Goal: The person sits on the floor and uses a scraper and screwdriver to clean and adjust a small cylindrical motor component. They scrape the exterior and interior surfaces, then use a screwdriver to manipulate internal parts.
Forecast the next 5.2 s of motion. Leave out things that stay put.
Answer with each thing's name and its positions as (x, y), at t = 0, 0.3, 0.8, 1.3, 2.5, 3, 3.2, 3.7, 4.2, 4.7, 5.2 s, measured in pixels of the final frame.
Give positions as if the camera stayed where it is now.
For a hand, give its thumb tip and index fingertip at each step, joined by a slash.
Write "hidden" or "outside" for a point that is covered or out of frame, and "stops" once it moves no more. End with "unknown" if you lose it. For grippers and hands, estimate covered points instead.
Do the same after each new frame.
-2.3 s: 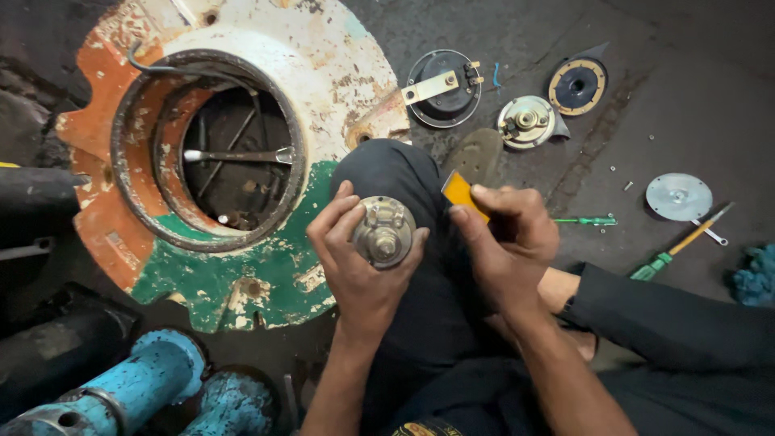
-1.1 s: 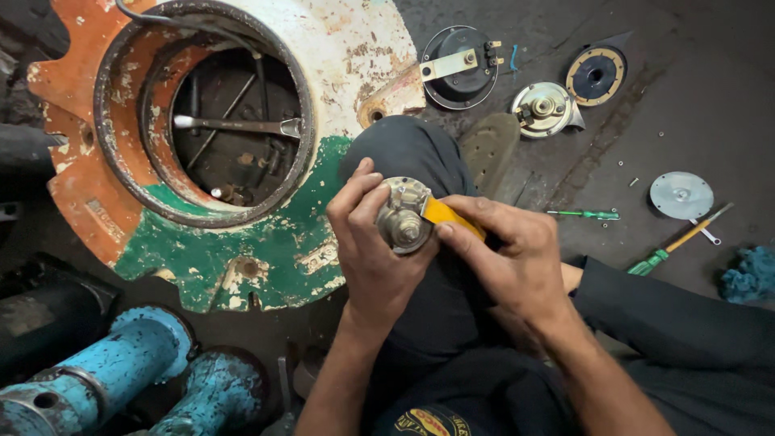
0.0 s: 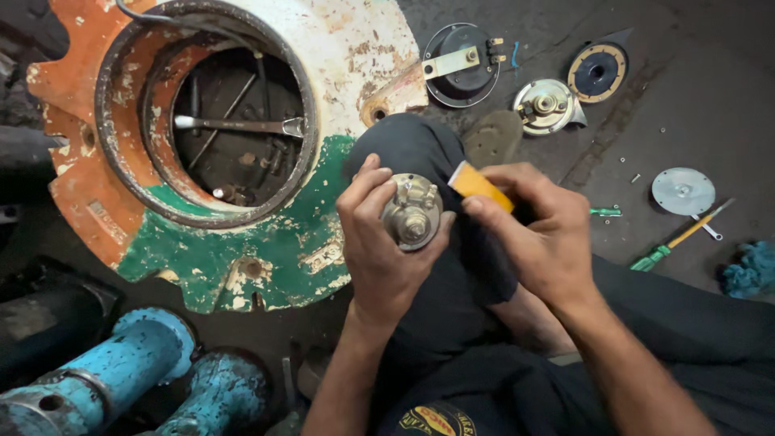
yellow and black scraper blade: (496, 202) (503, 230) (508, 254) (515, 272) (496, 175) (501, 185) (501, 182) (497, 175) (501, 184) (509, 195) (506, 193)
right hand: (470, 205)/(477, 186) (481, 229)/(486, 207) (513, 259)/(503, 218) (496, 297)/(474, 238) (447, 210)/(468, 185) (451, 209)/(469, 193) (452, 212)/(470, 195) (453, 208)/(472, 195) (453, 212)/(473, 193) stops

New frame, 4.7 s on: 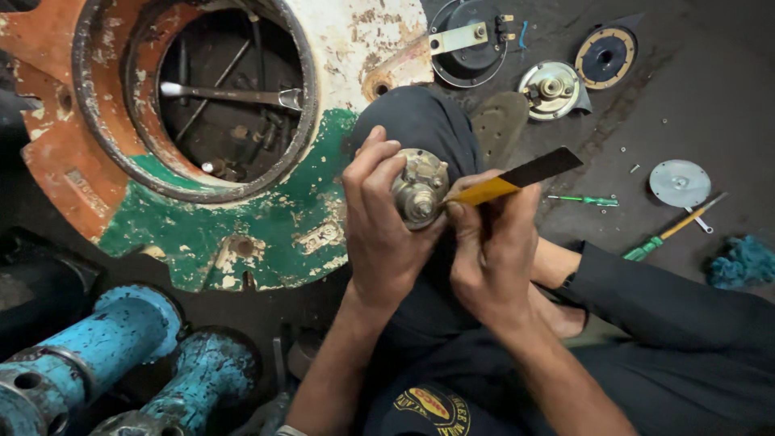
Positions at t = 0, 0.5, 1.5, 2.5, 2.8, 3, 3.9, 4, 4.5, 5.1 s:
yellow and black scraper blade: (513, 179) (511, 177) (508, 193) (517, 227) (516, 230) (514, 219) (515, 227) (510, 213) (511, 223) (506, 205)
left hand: (458, 194)/(400, 155) (458, 194)/(400, 154) (457, 192)/(401, 152) (460, 202)/(416, 153) (467, 203)/(422, 151) (468, 203)/(420, 153) (471, 202)/(421, 150) (471, 202)/(420, 150) (468, 199)/(416, 149) (466, 197)/(409, 149)
right hand: (457, 196)/(478, 176) (459, 198)/(478, 178) (458, 200)/(472, 188) (461, 207)/(478, 205) (462, 205)/(477, 205) (462, 206)/(475, 206) (463, 204)/(476, 203) (460, 206)/(475, 203) (459, 204)/(472, 204) (459, 200)/(474, 197)

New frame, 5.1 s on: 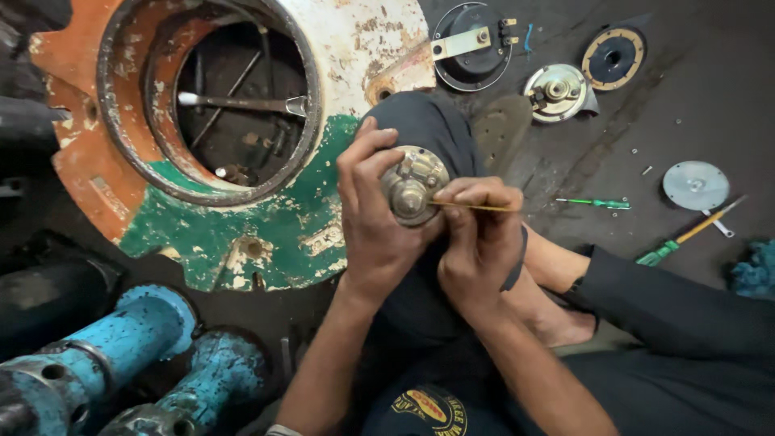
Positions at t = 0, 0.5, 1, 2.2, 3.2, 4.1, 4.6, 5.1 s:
yellow and black scraper blade: (499, 208) (491, 224) (524, 206) (500, 140) (502, 146) (502, 143) (505, 144) (491, 133)
left hand: (459, 201)/(400, 155) (446, 201)/(408, 141) (444, 232)/(403, 147) (442, 208)/(430, 165) stops
right hand: (454, 204)/(467, 201) (451, 211)/(462, 210) (469, 219)/(483, 205) (462, 179)/(466, 179) (463, 175)/(468, 179) (461, 174)/(463, 173) stops

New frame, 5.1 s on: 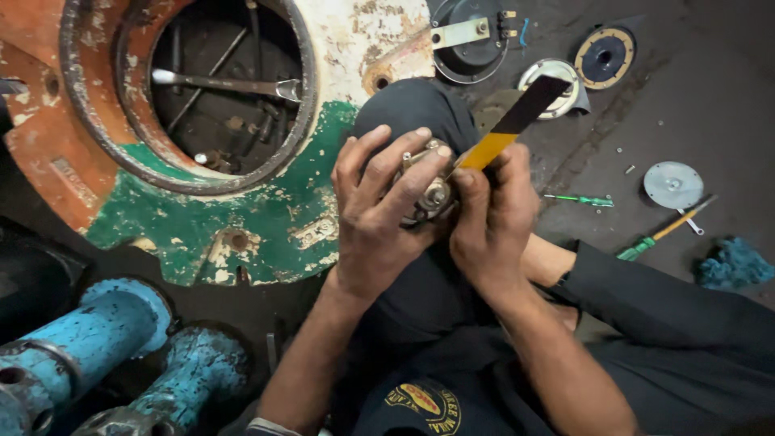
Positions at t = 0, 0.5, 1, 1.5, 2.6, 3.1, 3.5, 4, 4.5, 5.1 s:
round metal horn housing: (421, 183) (422, 184) (424, 182) (420, 181) (425, 181) (425, 180) (424, 178) (427, 174) (425, 176) (434, 169)
yellow and black scraper blade: (506, 131) (516, 150) (511, 137) (500, 140) (511, 133) (513, 130) (504, 142) (517, 129) (514, 135) (522, 135)
left hand: (450, 203)/(445, 157) (447, 202)/(444, 158) (448, 200)/(443, 156) (449, 199)/(442, 155) (452, 207)/(417, 134) (456, 204)/(418, 135) (460, 202)/(415, 136) (454, 214)/(428, 141) (458, 190)/(427, 140) (469, 174)/(424, 132)

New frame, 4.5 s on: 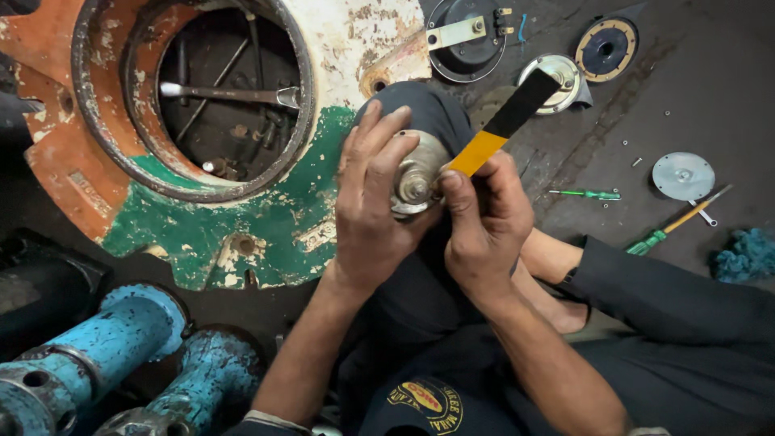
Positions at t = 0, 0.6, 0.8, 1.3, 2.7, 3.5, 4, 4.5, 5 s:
yellow and black scraper blade: (500, 130) (509, 129) (522, 108) (512, 130) (516, 126) (492, 135) (506, 174) (517, 188) (530, 188)
left hand: (449, 187)/(412, 139) (458, 171)/(409, 131) (461, 171)/(411, 129) (462, 170)/(414, 128) (458, 171)/(408, 129) (456, 175)/(405, 132) (448, 174)/(403, 134) stops
right hand: (450, 176)/(453, 175) (461, 167)/(464, 172) (467, 159)/(467, 161) (462, 171)/(465, 169) (465, 167)/(465, 165) (462, 169)/(461, 161) (450, 164)/(451, 163) (454, 169)/(456, 169) (465, 174)/(470, 174)

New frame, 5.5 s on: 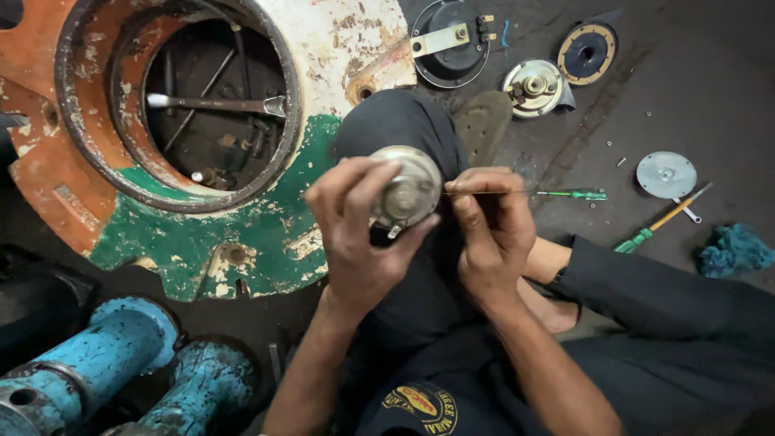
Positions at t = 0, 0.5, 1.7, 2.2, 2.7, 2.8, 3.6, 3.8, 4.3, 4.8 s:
round metal horn housing: (402, 188) (401, 181) (407, 137) (392, 152) (385, 159) (387, 162) (389, 157) (391, 159) stops
yellow and black scraper blade: (509, 193) (495, 198) hidden (484, 153) (464, 137) (467, 147) (462, 148) (465, 171) (469, 148) (472, 179)
left hand: (434, 217)/(400, 162) (430, 198)/(392, 129) (415, 142)/(395, 117) (421, 166)/(375, 99) (423, 169)/(369, 105) (420, 170)/(369, 107) (417, 167)/(370, 108) (420, 170)/(370, 110) (414, 154)/(370, 108) (419, 169)/(375, 108)
right hand: (459, 195)/(466, 188) (466, 201)/(468, 191) (521, 215)/(508, 206) (430, 154)/(431, 145) (425, 155)/(421, 148) (424, 157)/(422, 151) (425, 160)/(422, 153) stops

